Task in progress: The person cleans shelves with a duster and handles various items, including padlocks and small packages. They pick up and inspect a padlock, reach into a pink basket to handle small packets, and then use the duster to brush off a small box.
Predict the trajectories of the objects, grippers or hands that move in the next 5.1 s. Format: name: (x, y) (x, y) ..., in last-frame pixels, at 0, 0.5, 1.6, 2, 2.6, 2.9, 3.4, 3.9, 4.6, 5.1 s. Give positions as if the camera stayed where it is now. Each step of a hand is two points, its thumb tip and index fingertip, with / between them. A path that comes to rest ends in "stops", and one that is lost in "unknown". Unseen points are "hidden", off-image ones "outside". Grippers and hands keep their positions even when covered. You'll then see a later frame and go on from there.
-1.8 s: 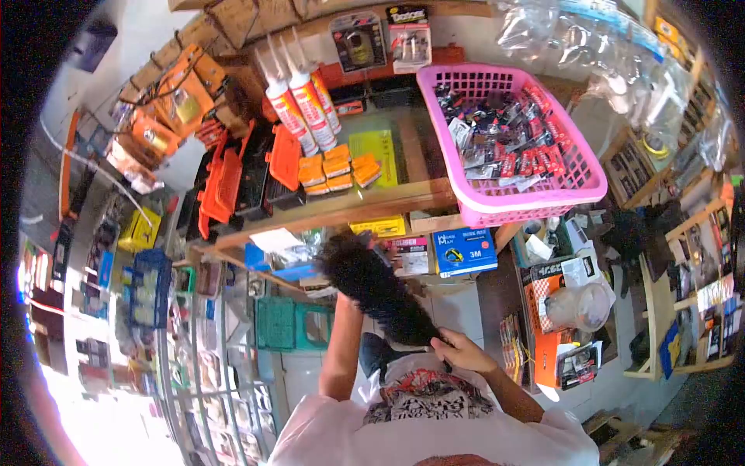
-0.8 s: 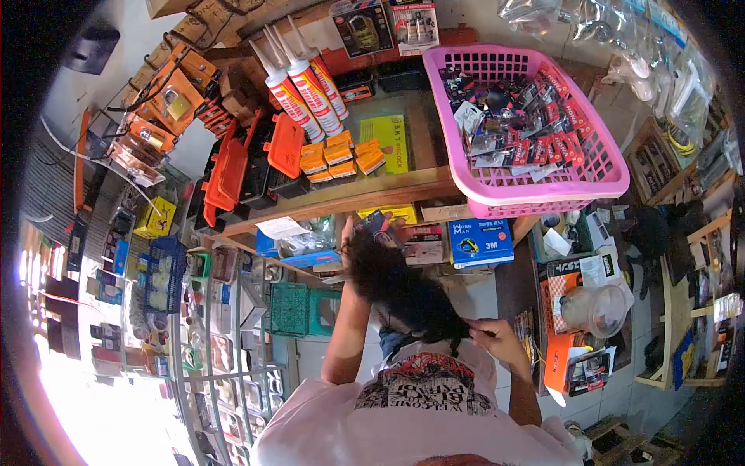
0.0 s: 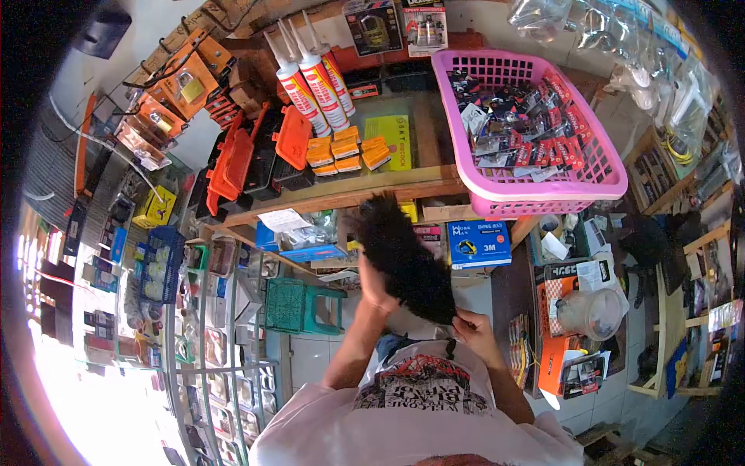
black feather duster with pink handle: (412, 270) (404, 275) (407, 276) (405, 281) (402, 285) (402, 301) (394, 298) (393, 297) (396, 294) (400, 287)
left hand: (365, 236)/(399, 223) (377, 253)/(410, 241) (337, 236)/(372, 216) (341, 232)/(368, 212) (347, 239)/(369, 219) (346, 236)/(377, 221) (337, 244)/(361, 227) (341, 243)/(362, 227) stops

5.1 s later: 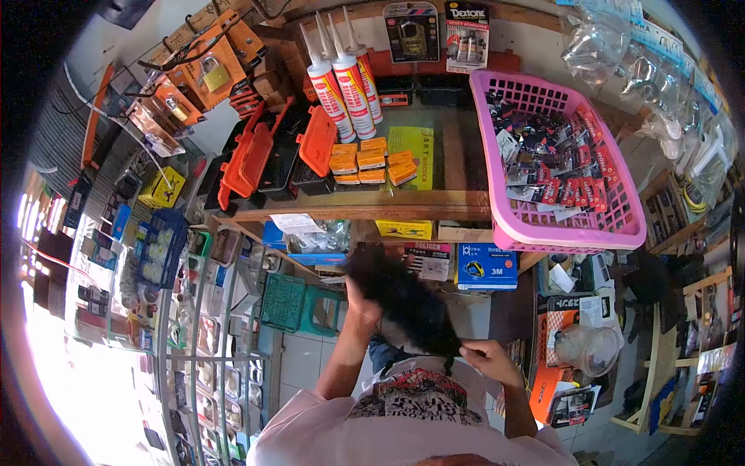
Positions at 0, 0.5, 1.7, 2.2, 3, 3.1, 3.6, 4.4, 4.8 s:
black feather duster with pink handle: (410, 308) (411, 308) (409, 312) (406, 312) (408, 297) (399, 312) (403, 306) (405, 301) (396, 317)

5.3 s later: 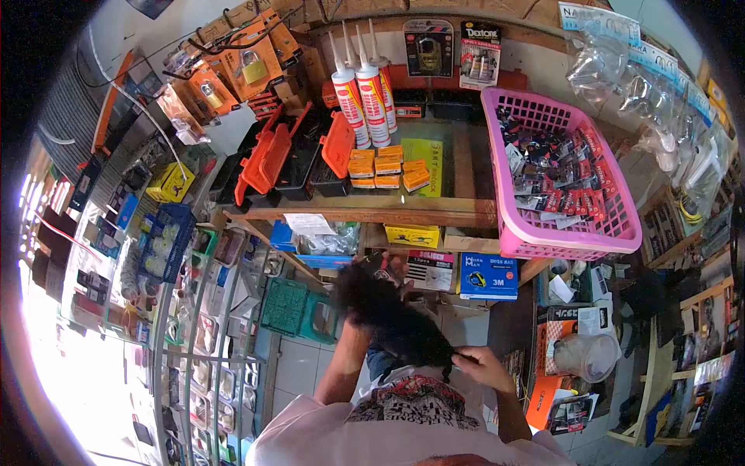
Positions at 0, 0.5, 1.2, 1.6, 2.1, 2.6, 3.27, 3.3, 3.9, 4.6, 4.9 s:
black feather duster with pink handle: (402, 326) (403, 324) (406, 321) (400, 330) (404, 319) (413, 311) (401, 325) (402, 324) (408, 313) stops
brass padlock on dark blue card: (377, 270) hidden hidden (362, 273) hidden hidden (374, 270) stops
left hand: (356, 262)/(386, 252) (359, 272)/(381, 260) (363, 277)/(377, 268) (350, 276)/(364, 268) (336, 269)/(366, 252) (344, 262)/(373, 248) stops

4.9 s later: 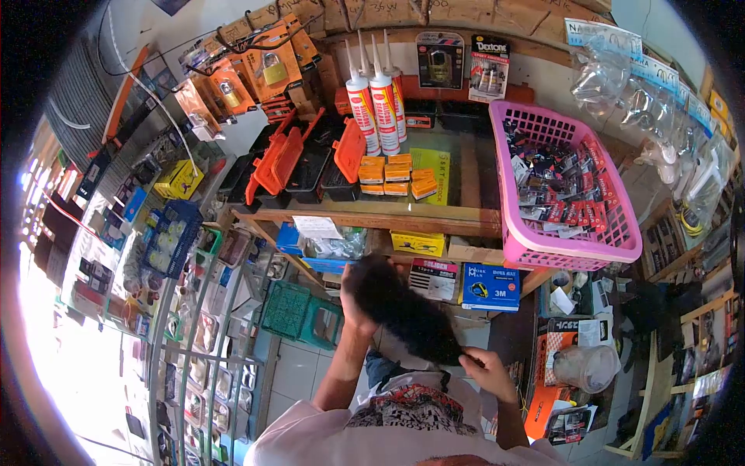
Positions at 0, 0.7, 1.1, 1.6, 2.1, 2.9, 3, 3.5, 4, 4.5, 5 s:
black feather duster with pink handle: (412, 318) (406, 331) (415, 320) (428, 307) (408, 330) (468, 240) (472, 236) (466, 228) (471, 216) (455, 221) (479, 222)
brass padlock on dark blue card: (383, 271) (380, 275) (376, 277) (372, 281) (382, 274) (370, 286) (367, 286) (362, 291) (358, 295) (344, 302) (352, 298)
left hand: (350, 264)/(381, 252) (351, 269)/(382, 254) (349, 266)/(383, 253) (352, 264)/(384, 252) (347, 271)/(378, 258) (341, 273)/(371, 263) (338, 274)/(367, 264) (333, 279)/(359, 268) (329, 284)/(357, 273) (313, 291)/(341, 279) (320, 284)/(354, 271)
right hand: (461, 360)/(457, 356) (455, 371)/(450, 366) (459, 364)/(456, 361) (461, 360)/(458, 359) (455, 370)/(451, 365) (473, 296)/(475, 279) (473, 281)/(475, 269) (470, 266)/(476, 255) (473, 234)/(475, 226) (471, 236)/(473, 226) (496, 273)/(499, 261)

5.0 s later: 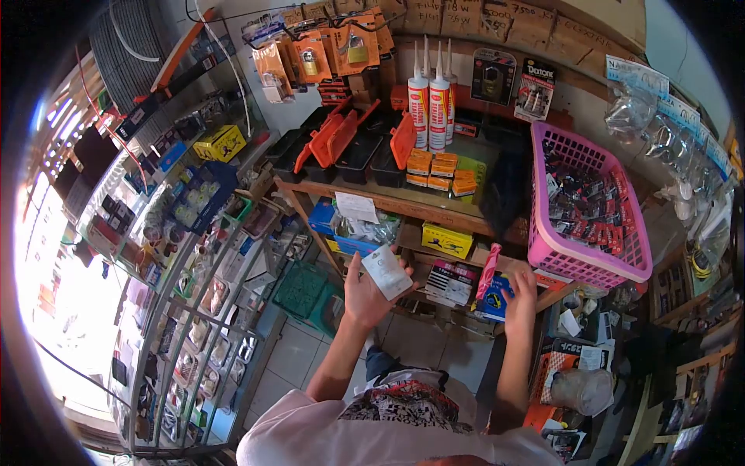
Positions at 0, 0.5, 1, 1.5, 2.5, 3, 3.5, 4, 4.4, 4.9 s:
brass padlock on dark blue card: (387, 271) (455, 292) (520, 228) (490, 187) (362, 49) (402, 41) (409, 32) stops
left hand: (358, 253)/(393, 247) (443, 274)/(464, 267) (471, 238)/(494, 213) (475, 213)/(480, 177) (352, 73)/(363, 61) (388, 181)/(397, 144) (364, 293)/(367, 290) (350, 298)/(347, 301) (372, 300)/(368, 303) (394, 314)/(390, 319)
right hand: (519, 273)/(522, 265) (455, 316)/(464, 297) (521, 253)/(511, 239) (498, 216)/(493, 200) (358, 64)/(365, 63) (404, 49)/(406, 53) (411, 42)/(411, 45) (416, 148)/(425, 140) (559, 175)/(555, 169) (593, 180)/(595, 182)

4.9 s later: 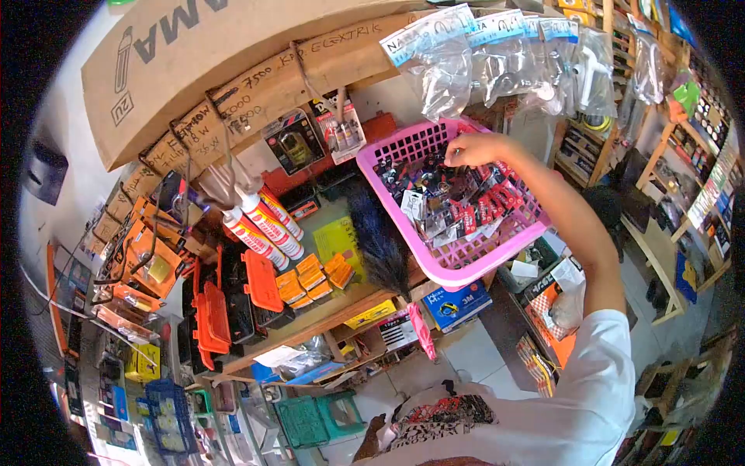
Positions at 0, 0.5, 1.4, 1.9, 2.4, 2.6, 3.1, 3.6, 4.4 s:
black feather duster with pink handle: (381, 247) (381, 247) (381, 247) (381, 247) (381, 247) (381, 247) (381, 247) (361, 255) (294, 422)
brass padlock on dark blue card: hidden hidden (436, 173) (420, 157) (451, 249) (462, 353) (387, 385) (329, 394) hidden
left hand: (385, 390)/(386, 394) (390, 397)/(392, 402) (392, 403)/(394, 407) (392, 407)/(396, 411) (387, 380)/(395, 377) (399, 390)/(421, 373) (359, 371)/(407, 369) (305, 383)/(338, 377) (249, 414)/(258, 394)
right hand: (449, 165)/(452, 162) (437, 172)/(442, 164) (437, 162)/(435, 158) (427, 135)/(428, 133) (447, 219)/(445, 218) (464, 344)/(459, 337) (417, 331)/(422, 317) (411, 294)/(398, 296) (364, 434)/(362, 420)

